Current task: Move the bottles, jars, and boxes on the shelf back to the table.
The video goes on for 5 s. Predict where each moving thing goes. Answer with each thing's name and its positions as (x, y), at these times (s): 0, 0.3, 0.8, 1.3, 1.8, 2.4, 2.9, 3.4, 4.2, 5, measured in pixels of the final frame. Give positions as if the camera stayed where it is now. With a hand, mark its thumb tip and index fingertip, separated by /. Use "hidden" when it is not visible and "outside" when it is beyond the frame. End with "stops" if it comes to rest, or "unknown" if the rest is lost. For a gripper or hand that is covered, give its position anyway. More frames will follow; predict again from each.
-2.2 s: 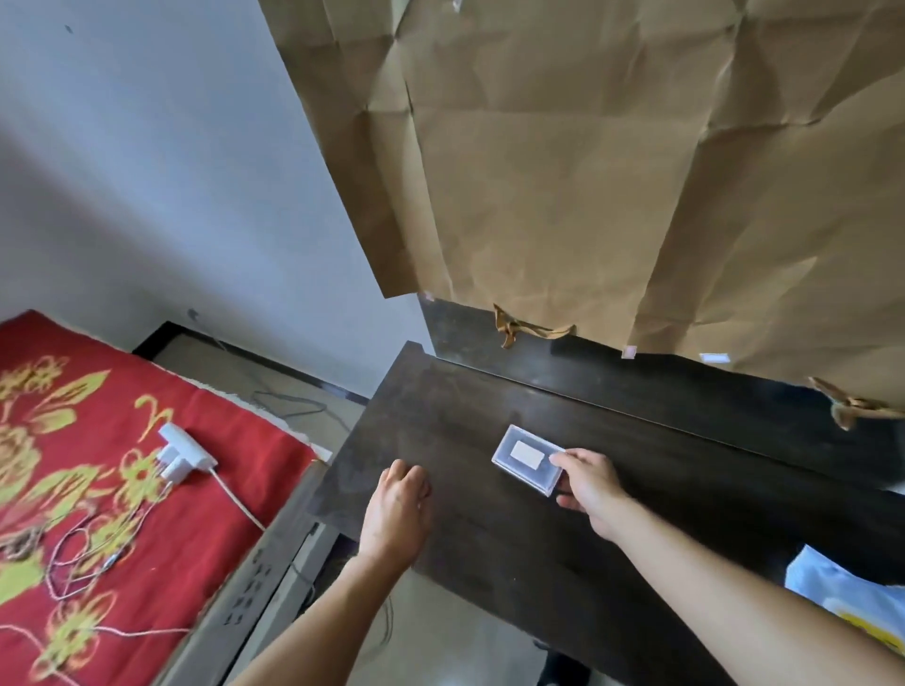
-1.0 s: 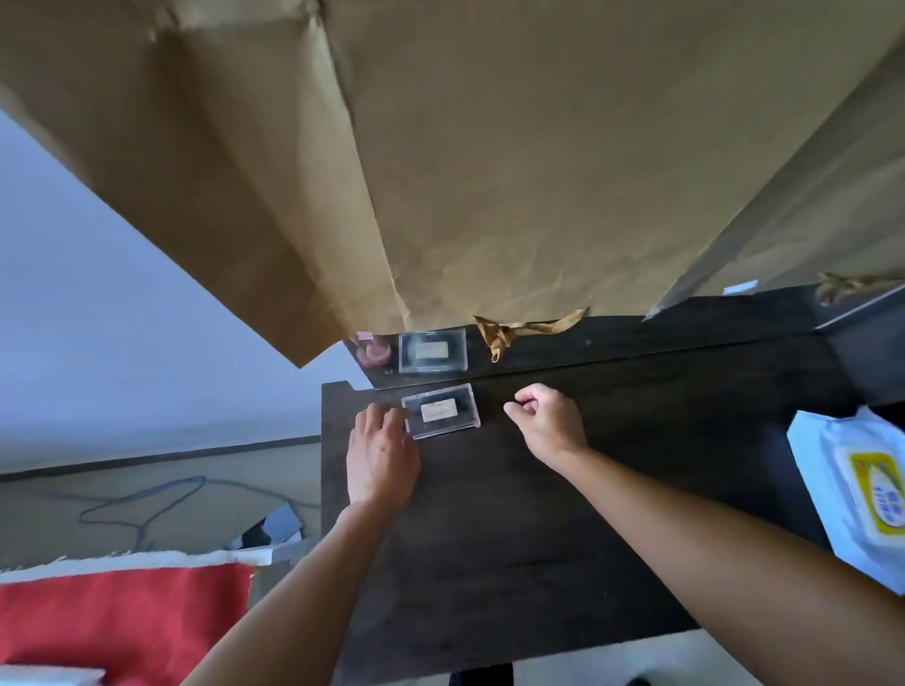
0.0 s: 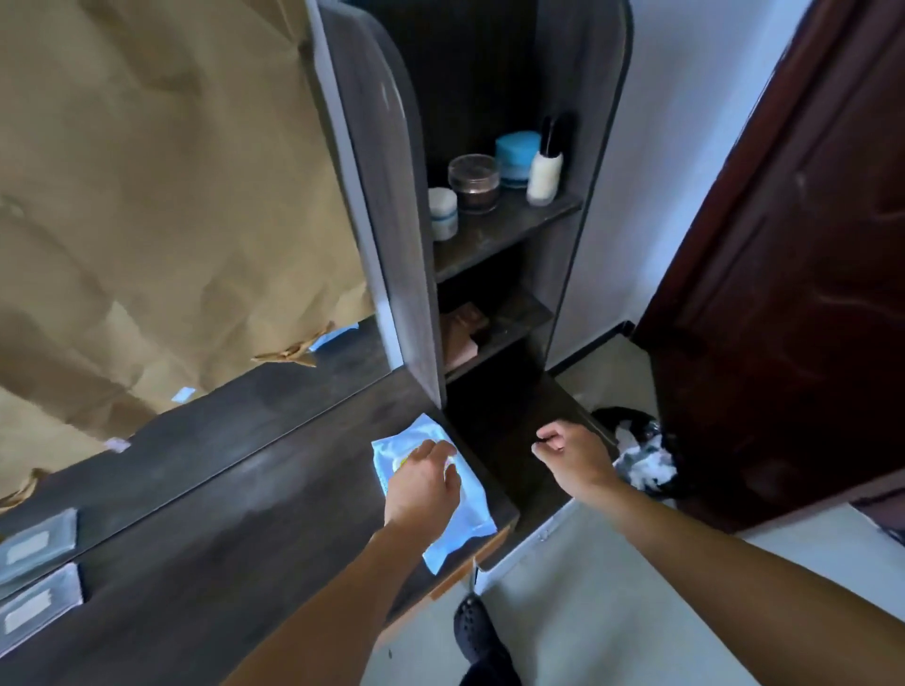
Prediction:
pink rectangular palette: (457, 344) (457, 344) (457, 344) (448, 335) (461, 337) (467, 405) (294, 595) (161, 654) (153, 545) (141, 542)
small clear square compact: (470, 318) (470, 318) (470, 318) (501, 319) (520, 320) (517, 367) (383, 486) (298, 520) (250, 500) (204, 512)
left hand: (446, 457)/(452, 443) (471, 402)/(476, 392) (467, 395)/(469, 392) (486, 379)/(459, 348) (490, 342)/(458, 349) (497, 431)/(463, 428) (340, 614)/(290, 625) outside/(135, 683) (133, 578)/(139, 526) (174, 545)/(186, 519)
right hand: (533, 446)/(535, 439) (541, 379)/(542, 375) (475, 334)/(460, 309) (508, 332)/(490, 313) (524, 333)/(512, 306) (522, 383)/(500, 352) (377, 479)/(365, 470) (286, 507)/(279, 496) (231, 490)/(239, 472) (274, 486)/(290, 473)

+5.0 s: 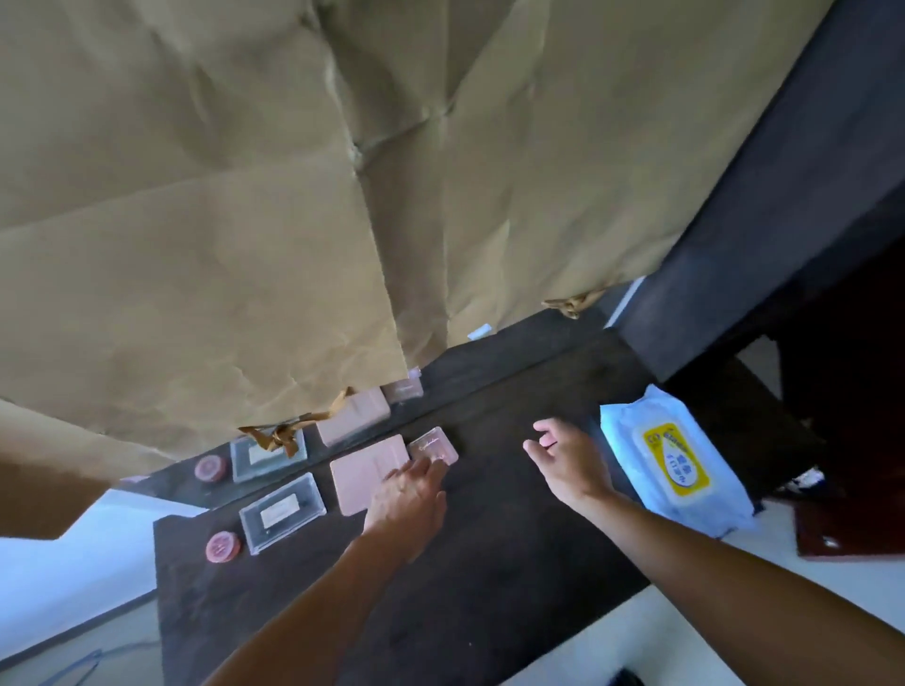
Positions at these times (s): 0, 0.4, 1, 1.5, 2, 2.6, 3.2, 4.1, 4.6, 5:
white cream jar with blue band: (847, 161) (847, 161) (847, 161) (864, 178) (882, 195) (731, 448) (503, 447) (475, 417) (479, 424) (479, 424)
foundation bottle with black cap: outside outside outside outside outside (828, 353) (591, 388) (522, 394) stops
left hand: (446, 484)/(446, 458) (681, 496)/(676, 471) outside (883, 180)/(896, 99) outside (773, 463)/(785, 422) (519, 461)/(506, 426) (519, 440)/(509, 417) (748, 457)/(752, 448) outside
right hand: (527, 440)/(533, 427) (764, 467)/(762, 446) outside outside outside (846, 380)/(844, 360) (585, 395)/(600, 391) (576, 400)/(564, 371) (807, 409)/(793, 394) outside

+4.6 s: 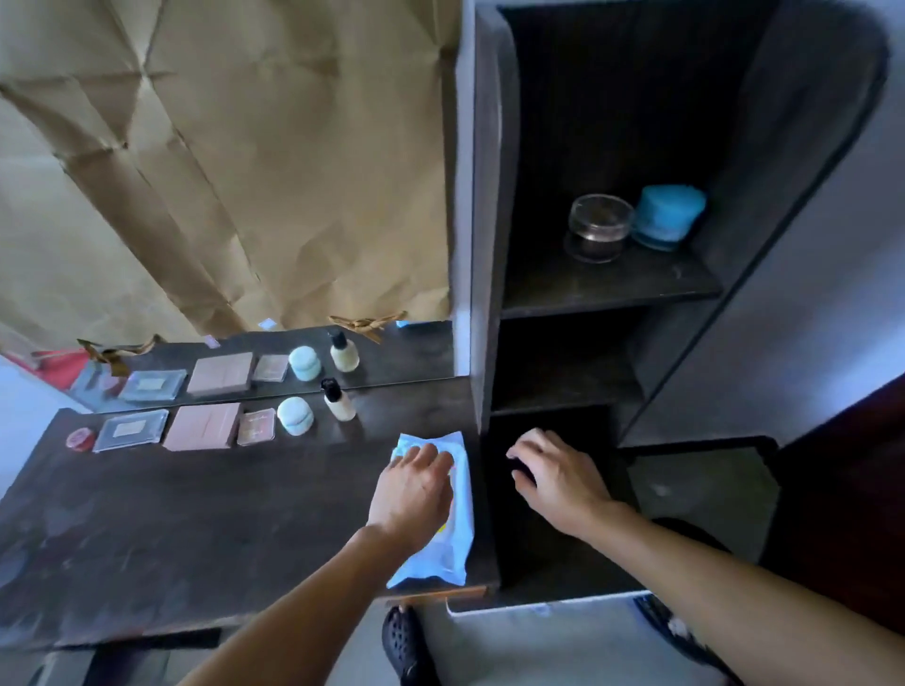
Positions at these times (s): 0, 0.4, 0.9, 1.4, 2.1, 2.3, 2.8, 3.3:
clear round powder jar: (598, 228) (598, 228) (606, 227) (589, 254) (498, 471) (431, 496) (372, 418) (391, 406)
teal blue jar: (666, 215) (666, 215) (658, 217) (650, 233) (610, 437) (556, 476) (440, 414) (437, 404)
left hand: (438, 498)/(440, 488) (594, 380)/(589, 374) (611, 255)/(621, 198) (610, 272)/(600, 225) (527, 513)/(519, 455) (451, 544)/(441, 480) (382, 430)/(372, 398) (391, 417)/(392, 387)
right hand: (516, 475)/(512, 458) (677, 359)/(676, 341) (668, 244)/(678, 184) (646, 244)/(661, 198) (610, 473)/(611, 413) (556, 512)/(547, 453) (426, 421)/(428, 381) (426, 411)/(427, 380)

